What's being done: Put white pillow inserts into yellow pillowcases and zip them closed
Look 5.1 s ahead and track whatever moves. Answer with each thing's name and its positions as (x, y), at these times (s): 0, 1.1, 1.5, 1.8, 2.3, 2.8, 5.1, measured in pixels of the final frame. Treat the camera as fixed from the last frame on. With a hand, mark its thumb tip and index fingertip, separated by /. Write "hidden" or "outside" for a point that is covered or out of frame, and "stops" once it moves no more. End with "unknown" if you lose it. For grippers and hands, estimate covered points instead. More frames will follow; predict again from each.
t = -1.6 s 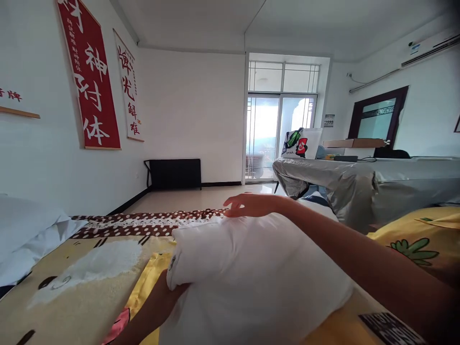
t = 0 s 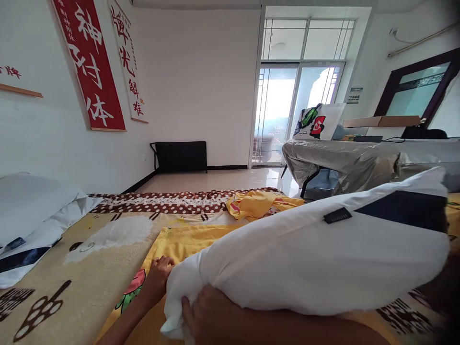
yellow carrot-print pillowcase: (176, 251) (174, 263) (174, 263) (174, 263) (174, 263) (230, 282) (221, 325)
white pillow insert: (316, 254) (326, 262) (324, 255) (324, 256) (324, 254) (312, 252) (335, 280)
left hand: (175, 273)/(177, 280) (226, 275)/(222, 254) (218, 253)/(216, 261) (221, 245)/(215, 255) (240, 226)/(235, 234) (233, 283)/(233, 275) (185, 280)/(194, 258)
right hand: (196, 310)/(185, 295) (233, 252)/(227, 249) (228, 243)/(228, 244) (229, 249)/(230, 250) (257, 251)/(244, 230) (268, 222)/(256, 214) (226, 252)/(223, 247)

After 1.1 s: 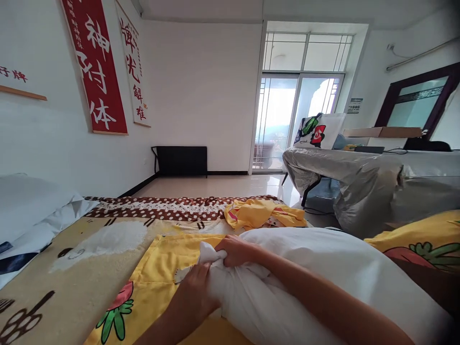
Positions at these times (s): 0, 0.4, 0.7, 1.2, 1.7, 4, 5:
yellow carrot-print pillowcase: (162, 278) (162, 278) (162, 278) (162, 278) (221, 299) outside (175, 336)
white pillow insert: (323, 283) (321, 274) (320, 276) (321, 275) (308, 270) (334, 303) (314, 308)
left hand: (216, 292)/(213, 267) (209, 267)/(207, 275) (213, 257)/(206, 269) (233, 238)/(226, 247) (224, 301)/(224, 291) (173, 294)/(185, 269) (183, 250)/(183, 246)
right hand: (226, 265)/(220, 262) (220, 256)/(221, 256) (221, 263)/(222, 263) (251, 265)/(238, 241) (262, 235)/(251, 225) (219, 264)/(216, 258) (192, 287)/(192, 277)

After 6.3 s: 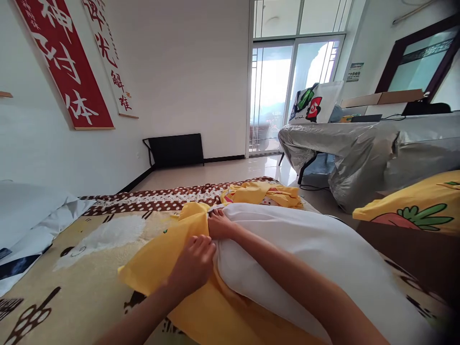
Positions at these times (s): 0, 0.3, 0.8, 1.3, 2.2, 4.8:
yellow carrot-print pillowcase: (187, 273) (184, 290) (198, 290) (192, 291) (177, 283) (200, 275)
white pillow insert: (309, 268) (297, 262) (300, 261) (299, 262) (298, 266) (284, 251)
left hand: (208, 253)/(211, 249) (205, 269)/(209, 264) (218, 287)/(212, 279) (237, 264)/(229, 266) (195, 214)/(202, 209) (179, 281)/(189, 275)
right hand: (206, 233)/(208, 223) (219, 271)/(215, 248) (241, 257)/(225, 247) unknown

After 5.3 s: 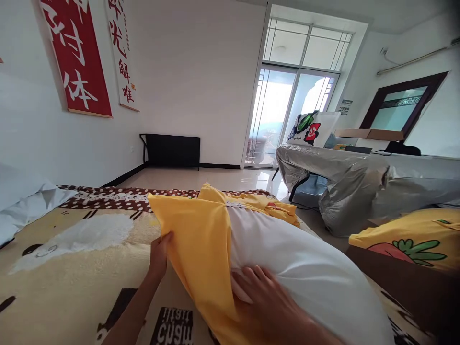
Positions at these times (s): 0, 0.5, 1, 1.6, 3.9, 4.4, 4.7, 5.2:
yellow carrot-print pillowcase: (201, 259) (195, 265) (208, 278) (201, 277) (191, 268) (188, 279) (188, 274) (183, 270)
white pillow insert: (302, 268) (259, 268) stops
left hand: (175, 232)/(176, 232) (174, 240)/(176, 241) (161, 232)/(162, 231) (159, 240)/(161, 238) unknown
right hand: (243, 291)/(234, 276) (207, 269)/(202, 259) unknown

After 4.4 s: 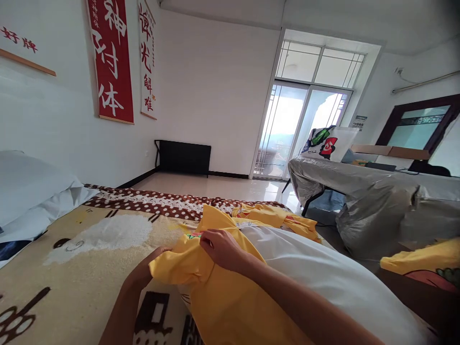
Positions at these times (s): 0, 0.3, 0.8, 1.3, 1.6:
yellow carrot-print pillowcase: (223, 287) (218, 283) (214, 278) (219, 277) (215, 277)
right hand: (203, 242)/(202, 248) (190, 230)/(184, 231) (189, 225)/(188, 229) (195, 227)/(193, 230) (192, 211)/(190, 211)

